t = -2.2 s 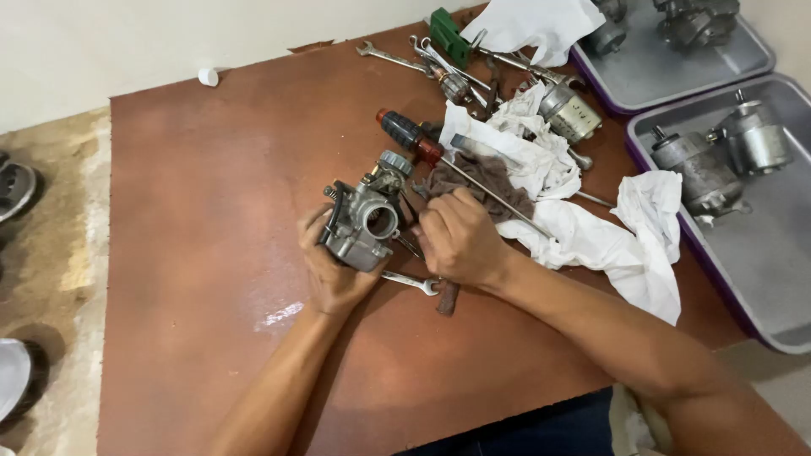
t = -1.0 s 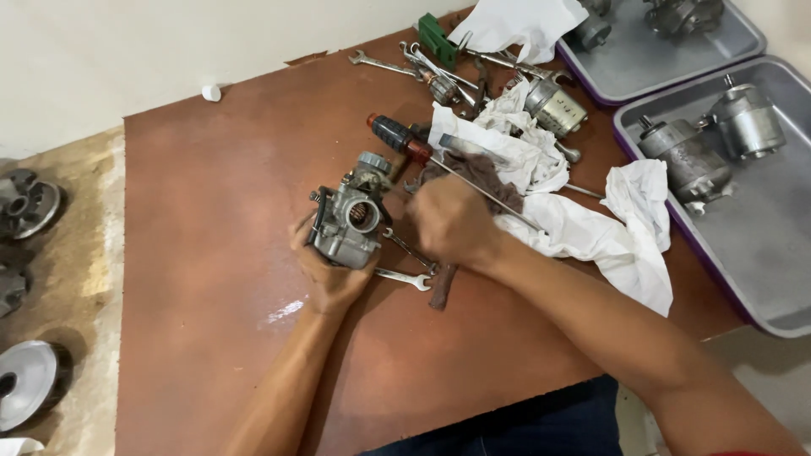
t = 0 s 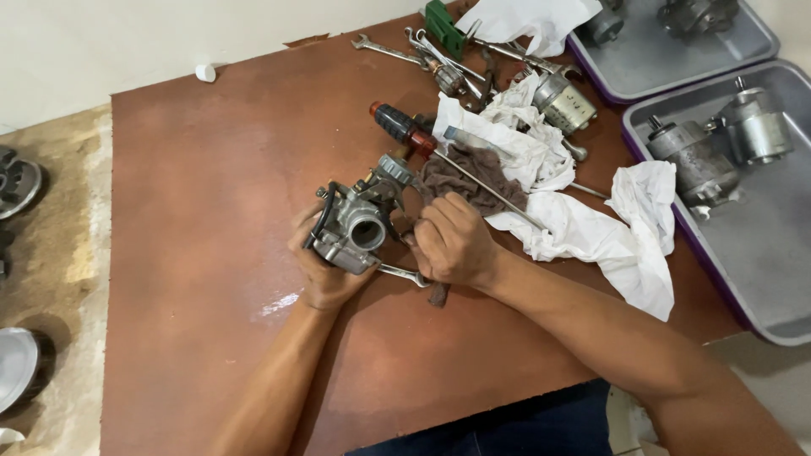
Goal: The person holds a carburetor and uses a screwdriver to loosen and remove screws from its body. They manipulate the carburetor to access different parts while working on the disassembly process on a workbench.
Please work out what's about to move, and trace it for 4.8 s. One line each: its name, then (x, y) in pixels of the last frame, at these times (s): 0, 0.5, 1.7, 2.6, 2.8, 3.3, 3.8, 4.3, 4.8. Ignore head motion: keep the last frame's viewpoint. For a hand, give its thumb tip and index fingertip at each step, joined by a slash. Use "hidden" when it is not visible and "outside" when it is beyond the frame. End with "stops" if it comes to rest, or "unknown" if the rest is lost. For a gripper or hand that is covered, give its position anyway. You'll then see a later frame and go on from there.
gray metal carburetor: (357, 223) (354, 219) (289, 183) (312, 180) (310, 179) (314, 184) (314, 178) (306, 177) (305, 178)
left hand: (384, 244)/(321, 218) (384, 250)/(321, 214) (266, 195)/(298, 207) (262, 194)/(328, 197) (263, 189)/(322, 196) (270, 190)/(328, 199) (262, 185)/(338, 192) (253, 185)/(321, 189) (252, 182)/(312, 185)
right hand: (411, 235)/(424, 233) (416, 217)/(428, 218) (382, 259)/(370, 207) (314, 186)/(310, 98) (317, 194)/(300, 104) (319, 206)/(304, 109) (361, 178)/(333, 146) (339, 237)/(319, 188) (330, 236)/(317, 186)

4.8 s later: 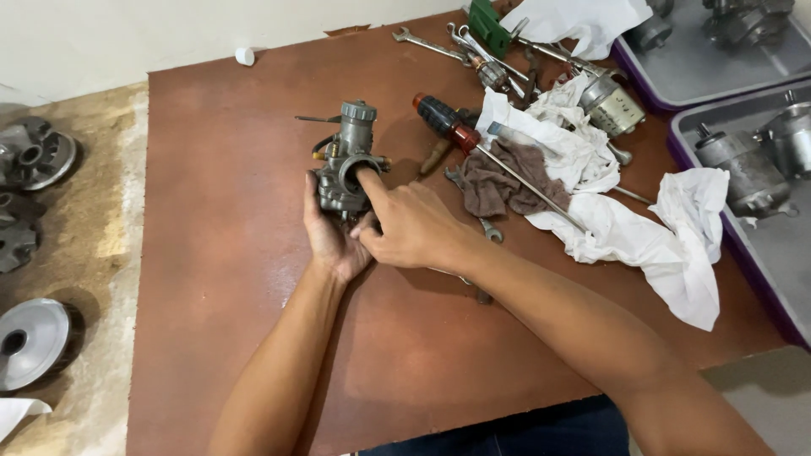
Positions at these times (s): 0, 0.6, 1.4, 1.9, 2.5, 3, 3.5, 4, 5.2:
gray metal carburetor: (348, 165) (348, 164) (343, 162) (347, 158) (347, 162) (348, 160) (363, 173) (372, 174) (396, 191)
left hand: (297, 165)/(354, 172) (300, 165)/(354, 172) (297, 176)/(351, 171) (302, 171)/(354, 171) (301, 174)/(353, 173) (298, 172)/(355, 171) (309, 172)/(382, 197) (316, 170)/(390, 196) (424, 225)/(361, 190)
right hand: (373, 224)/(360, 173) (369, 233)/(360, 180) (367, 227)/(352, 174) (367, 221)/(361, 161) (372, 221)/(361, 172) (369, 228)/(363, 170) (405, 162)/(395, 127) (386, 172)/(397, 114) (416, 181)/(404, 146)

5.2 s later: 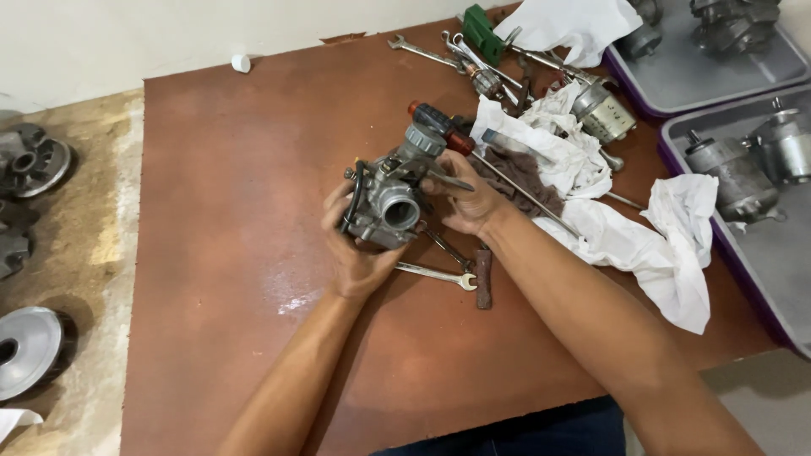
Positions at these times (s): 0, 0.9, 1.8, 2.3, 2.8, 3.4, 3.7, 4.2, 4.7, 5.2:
gray metal carburetor: (390, 196) (392, 202) (378, 192) (384, 201) (384, 202) (394, 192) (394, 192) (408, 204) (418, 215) (412, 214)
left hand: (418, 230)/(355, 196) (420, 232)/(357, 199) (414, 221)/(348, 183) (414, 228)/(355, 188) (415, 234)/(358, 187) (412, 228)/(354, 186) (412, 229)/(355, 186) (423, 237)/(371, 190) (425, 253)/(382, 203) (431, 246)/(385, 196)
right hand: (410, 186)/(398, 152) (413, 197)/(401, 159) (412, 197)/(395, 169) (406, 184)/(413, 189) (418, 198)/(414, 196) (463, 169)/(439, 147) (455, 156)/(437, 114) (458, 130)/(438, 140) (464, 147)/(467, 175) (452, 147)/(475, 168)

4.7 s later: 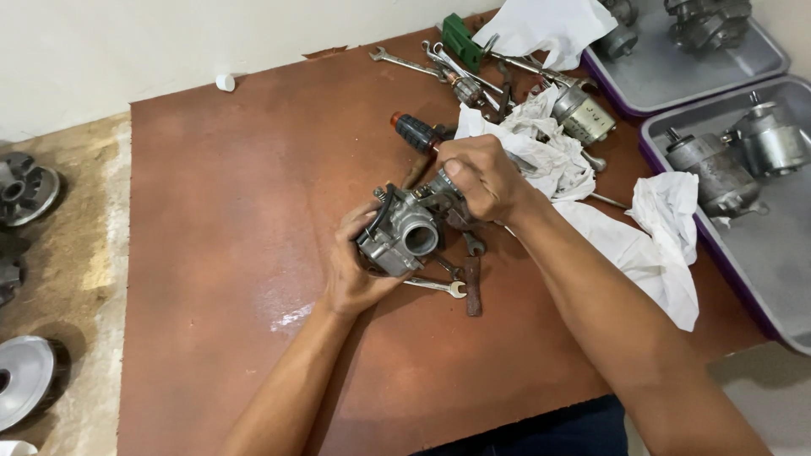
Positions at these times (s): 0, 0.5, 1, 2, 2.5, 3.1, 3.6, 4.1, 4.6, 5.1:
gray metal carburetor: (407, 227) (401, 226) (407, 221) (381, 218) (382, 220) (381, 224) (377, 224) (343, 217) (317, 209) (320, 210)
long screwdriver with red and black handle: (417, 133) (417, 133) (417, 133) (417, 133) (417, 133) (417, 133) (424, 139) (417, 135) (479, 125) (537, 111)
long white rag: (639, 247) (639, 247) (639, 247) (639, 247) (639, 247) (639, 247) (639, 247) (639, 247) (639, 247) (479, 292)
left hand: (417, 264)/(371, 217) (423, 256)/(373, 209) (413, 252)/(375, 212) (404, 241)/(350, 200) (410, 241)/(346, 200) (414, 246)/(356, 197) (411, 243)/(358, 197) (381, 232)/(326, 195) (355, 218)/(296, 189) (352, 219)/(297, 189)
right hand: (449, 158)/(455, 185) (438, 158)/(463, 178) (435, 141)/(445, 175) (418, 234)/(413, 183) (420, 240)/(408, 200) (424, 237)/(411, 205) (414, 155)/(431, 125) (414, 150)/(431, 127) (446, 96)/(454, 22) (589, 28)/outside

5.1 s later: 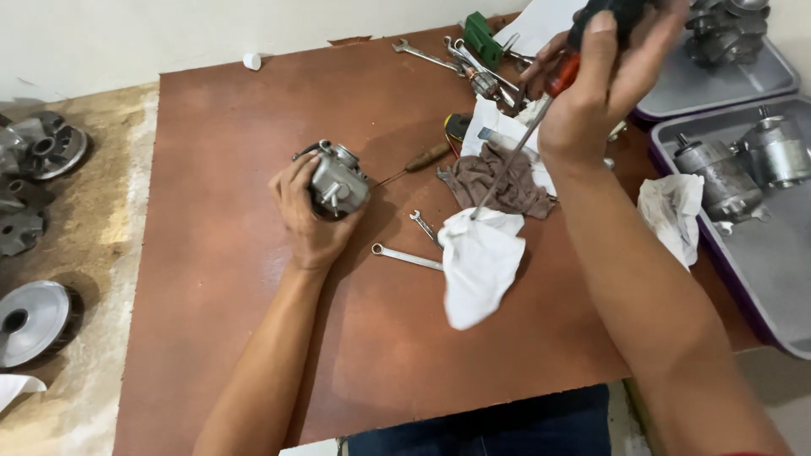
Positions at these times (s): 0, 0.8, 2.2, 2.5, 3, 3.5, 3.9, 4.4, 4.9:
gray metal carburetor: (337, 181) (331, 180) (331, 179) (330, 182) (312, 171) (284, 162) (291, 161) stops
long screwdriver with red and black handle: (553, 95) (681, 69) (532, 142) (538, 101) (447, 159) (458, 169) (453, 174) stops
long white rag: (484, 263) (638, 219) stops
left hand: (366, 194)/(318, 158) (359, 192)/(311, 156) (364, 189)/(311, 155) (363, 193)/(311, 158) (335, 176)/(307, 150) (310, 167)/(275, 142) (312, 162)/(288, 139) (313, 164)/(298, 141) (313, 162)/(301, 144)
right hand: (607, 22)/outside outside/(715, 13) (547, 171)/(561, 138) (494, 120)/(528, 71) (475, 187)/(495, 158) (508, 186)/(517, 159) (499, 193)/(509, 164) (502, 195)/(512, 166) (511, 195)/(519, 168)

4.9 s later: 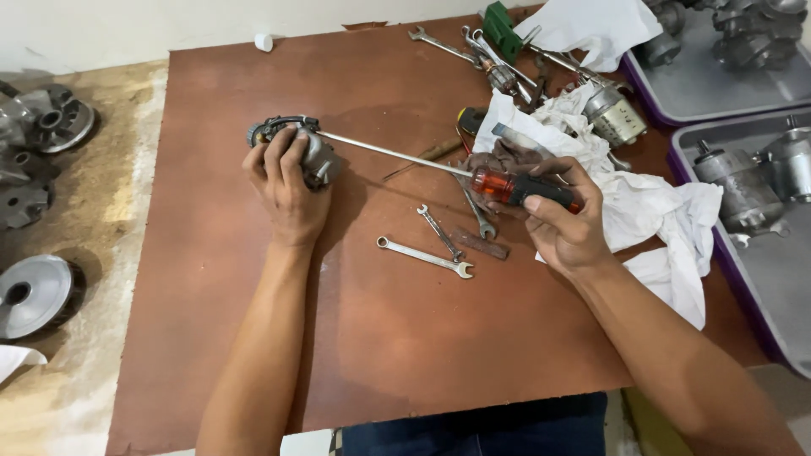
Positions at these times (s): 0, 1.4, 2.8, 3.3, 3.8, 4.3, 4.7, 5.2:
gray metal carburetor: (298, 152) (294, 129) (296, 125) (296, 132) (302, 145) stops
long screwdriver with red and black handle: (470, 175) (483, 153) (480, 170) (475, 181) (469, 206) (476, 203) stops
left hand: (318, 153)/(305, 133) (317, 149)/(313, 119) (325, 153)/(320, 131) (319, 177)/(316, 144) (324, 187)/(296, 167) (325, 179)/(250, 122) (327, 184)/(237, 116) (329, 181)/(241, 118)
right hand: (526, 198)/(536, 170) (541, 169)/(546, 144) (545, 181)/(536, 155) (545, 191)/(520, 171) (513, 228)/(494, 203) (520, 226)/(501, 199) (520, 229)/(501, 200) (519, 234)/(502, 203)

